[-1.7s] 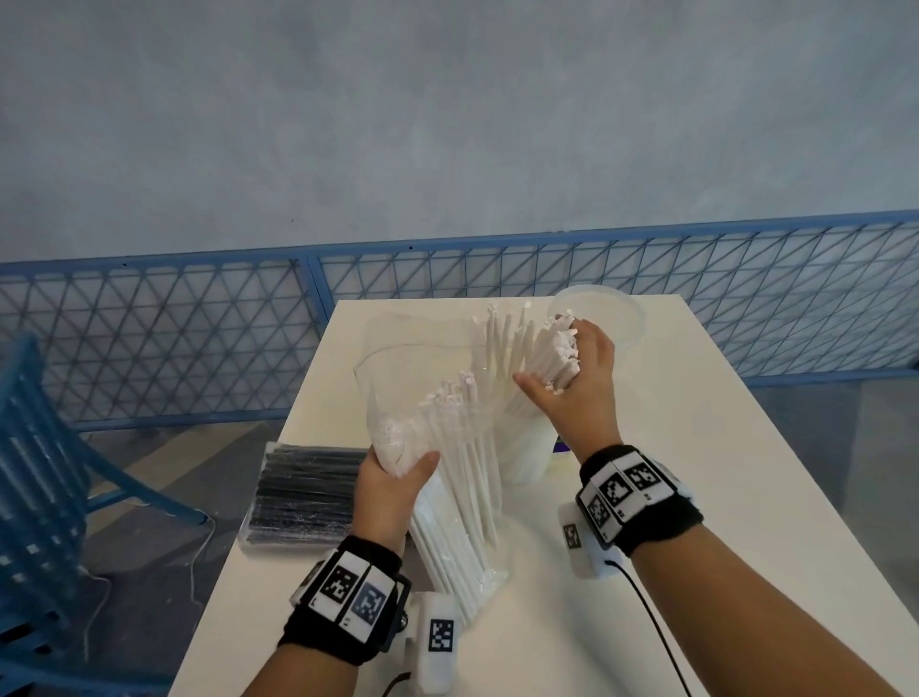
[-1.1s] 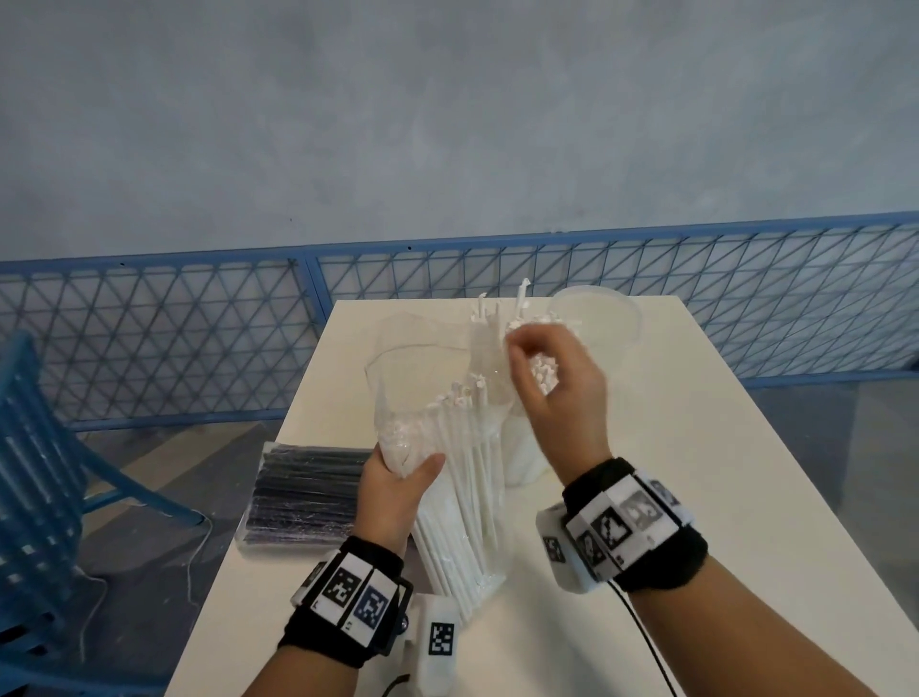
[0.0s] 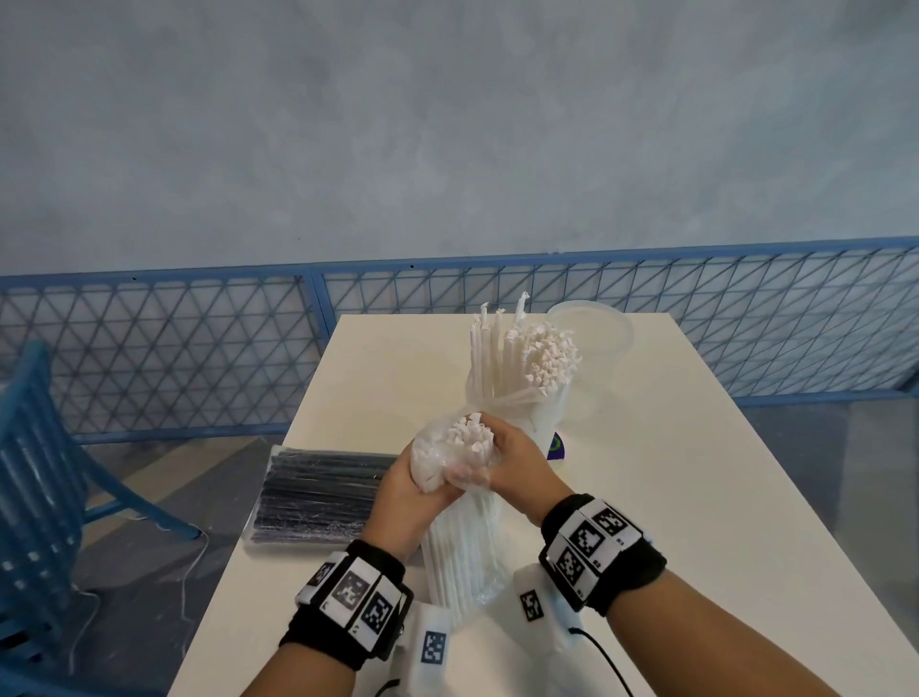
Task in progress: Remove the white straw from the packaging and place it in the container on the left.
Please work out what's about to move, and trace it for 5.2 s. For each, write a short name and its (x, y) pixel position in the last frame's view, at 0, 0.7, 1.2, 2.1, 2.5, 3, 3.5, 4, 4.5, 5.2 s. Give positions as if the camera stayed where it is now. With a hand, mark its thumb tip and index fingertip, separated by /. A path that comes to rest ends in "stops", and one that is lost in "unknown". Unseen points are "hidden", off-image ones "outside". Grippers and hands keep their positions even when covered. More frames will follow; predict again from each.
clear plastic straw bag: (459, 496) (462, 500) (451, 487) (425, 488) (421, 481) (429, 478) (435, 481) (448, 484) (452, 488) (454, 479)
bunch of white straws: (468, 500) (485, 505) (508, 436) (616, 356) (583, 326) (519, 386) (518, 387) hidden hidden hidden
bunch of white straws: (445, 529) (447, 538) (444, 537) (425, 543) (425, 534) (430, 530) (433, 531) (434, 531) (448, 520) (452, 522)
left hand: (473, 482)/(456, 437) (480, 483)/(465, 449) (468, 465)/(455, 446) (421, 452)/(412, 450) (414, 443)/(403, 440) (424, 450)/(422, 443) (431, 453)/(429, 443) (474, 479)/(450, 433) (490, 534)/(429, 406) (432, 442)/(468, 432)
right hand: (442, 471)/(448, 437) (452, 454)/(457, 436) (503, 376)/(495, 396) (623, 320)/(626, 325) (561, 296)/(571, 295) (509, 331)/(495, 319) (517, 341)/(515, 323) (433, 469)/(432, 437) (433, 496)/(427, 450) (428, 483)/(437, 460)

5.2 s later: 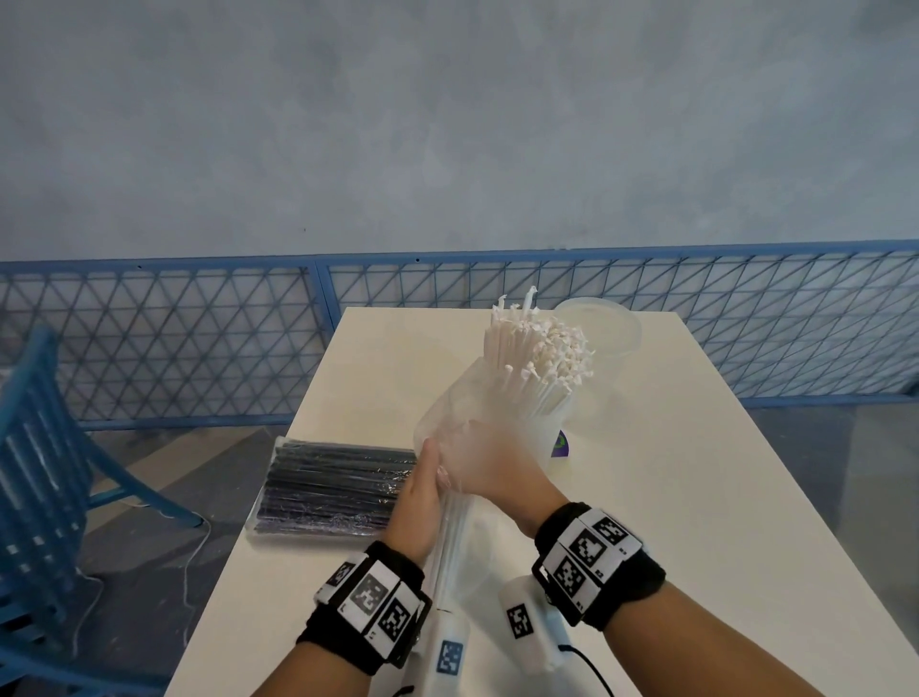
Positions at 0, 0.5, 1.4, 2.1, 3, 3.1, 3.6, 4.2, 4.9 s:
clear plastic straw bag: (459, 474) (459, 484) (439, 472) (415, 469) (390, 463) (395, 459) (496, 489) (593, 553) (578, 576)
bunch of white straws: (457, 517) (463, 516) (527, 399) (517, 354) (501, 372) hidden hidden hidden hidden
left hand: (438, 436)/(474, 427) (434, 437)/(477, 430) (401, 450)/(431, 464) (367, 438)/(402, 447) (346, 436)/(377, 430) (349, 435)/(375, 427) (407, 444)/(360, 435) (503, 507)/(502, 539) (510, 491)/(506, 526)
right hand: (433, 478)/(443, 455) (443, 474)/(449, 458) (524, 344)/(526, 352) (483, 335)/(495, 326) (505, 392)/(551, 343) (526, 423)/(556, 391) (579, 495)/(579, 500) (656, 516)/(651, 525) (595, 600)/(601, 525)

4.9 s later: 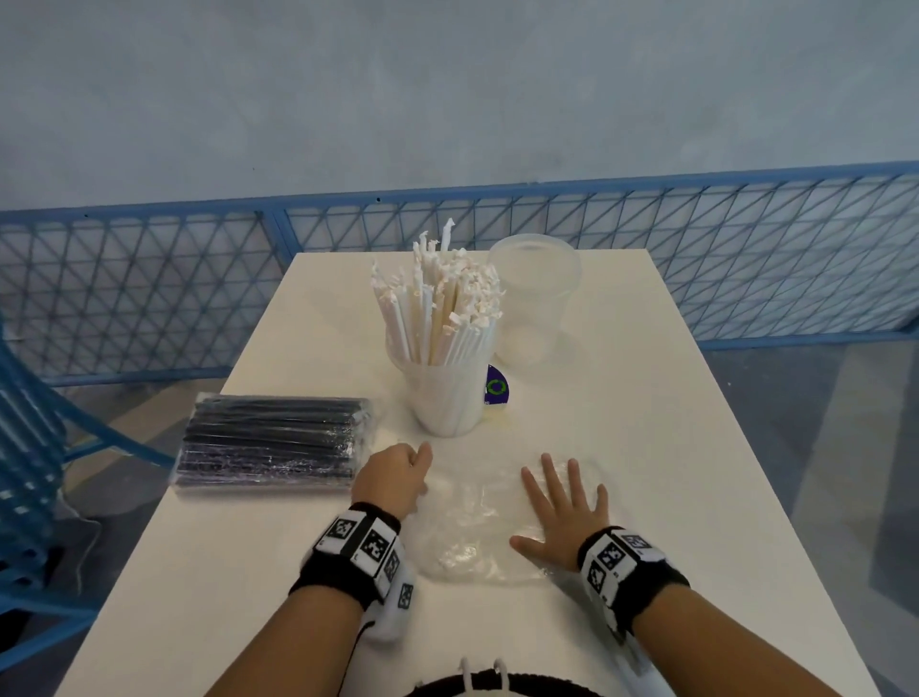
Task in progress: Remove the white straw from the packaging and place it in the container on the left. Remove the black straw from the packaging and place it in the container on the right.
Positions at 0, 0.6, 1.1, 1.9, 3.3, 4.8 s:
clear plastic straw bag: (495, 520) (510, 517) (524, 518) (479, 501) stops
left hand: (426, 440)/(423, 474) (478, 471)/(474, 427) (500, 574)/(498, 485) (433, 372)/(412, 348) (427, 338)/(411, 259) unknown
right hand: (512, 542)/(528, 471) (528, 550)/(544, 471) (555, 577)/(562, 471) (516, 428)/(547, 344) (439, 328)/(465, 247) unknown

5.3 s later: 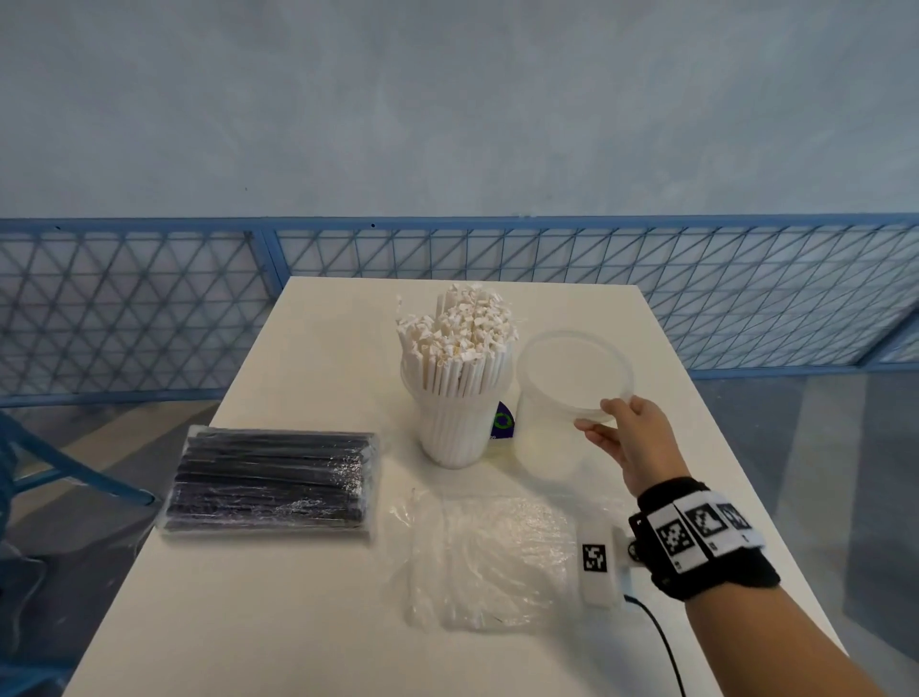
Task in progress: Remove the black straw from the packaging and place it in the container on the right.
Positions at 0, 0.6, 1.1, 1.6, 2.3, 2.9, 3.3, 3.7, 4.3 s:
plastic pack of black straws: (270, 481) (270, 481) (285, 483) (294, 428) (547, 490) (523, 487) stops

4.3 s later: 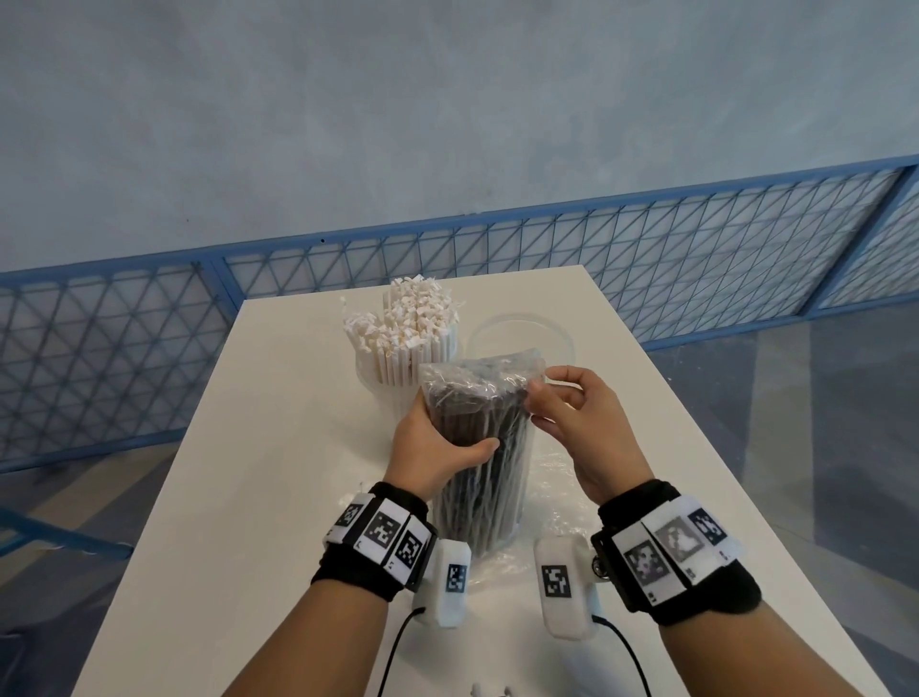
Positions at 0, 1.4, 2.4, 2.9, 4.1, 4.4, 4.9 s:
bunch of black straws: hidden hidden hidden hidden (510, 367) (485, 360) (491, 357)
left hand: (497, 443)/(458, 389) (503, 445)/(466, 385) (499, 462)/(464, 392) (501, 460)/(467, 389) (504, 472)/(469, 400) (490, 466)/(453, 403) (495, 470)/(459, 403)
right hand: (529, 380)/(538, 376) (490, 352)/(503, 350) (512, 369)/(493, 349) (496, 395)/(472, 360) (520, 326)/(521, 322) (489, 380)/(511, 346) (453, 358)/(487, 334)

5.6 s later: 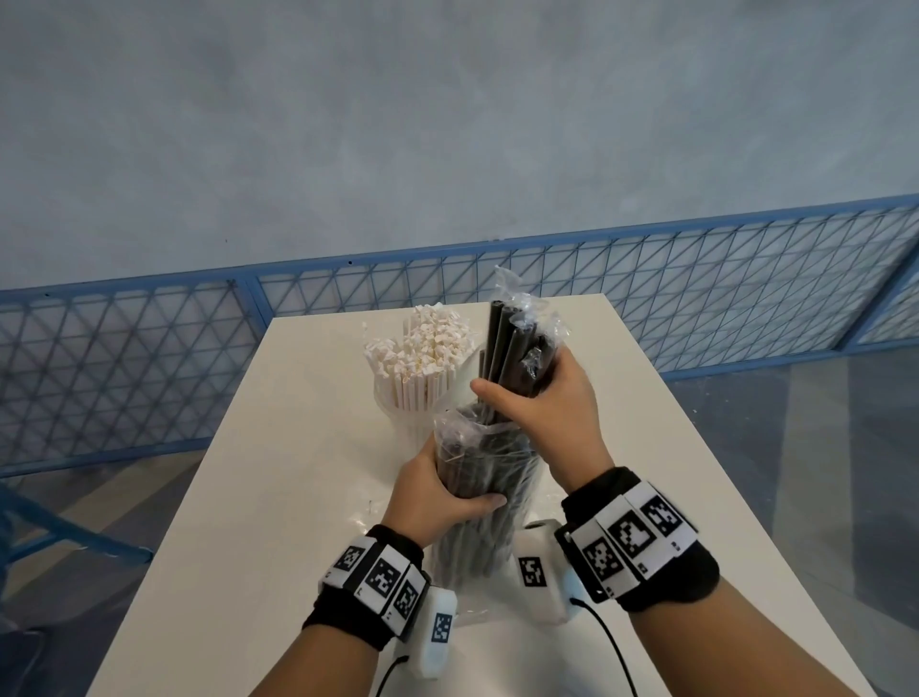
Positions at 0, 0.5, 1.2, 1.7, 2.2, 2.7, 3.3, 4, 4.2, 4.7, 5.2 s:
plastic pack of black straws: (481, 492) (478, 492) (477, 486) (468, 475) (468, 473) (467, 473) (486, 477) (481, 483) (489, 481) (482, 482) (473, 482)
bunch of black straws: (513, 366) (535, 353) (581, 302) (674, 303) (642, 316) (567, 375) stops
left hand: (504, 502)/(473, 436) (502, 503)/(474, 443) (490, 486)/(461, 438) (472, 476)/(444, 441) (473, 474)/(444, 439) (477, 474)/(446, 438) (510, 494)/(465, 421) (507, 492)/(469, 431) (514, 492)/(481, 437) (503, 488)/(472, 438) (502, 492)/(461, 431)
right hand: (470, 380)/(508, 348) (506, 320)/(536, 307) (535, 306)/(553, 301) (650, 277)/(651, 285) (602, 307)/(626, 296) (542, 327)/(581, 304) (535, 418)/(546, 366) (504, 438)/(511, 377) (509, 422)/(536, 384) (503, 436)/(525, 389) (495, 455)/(509, 398)

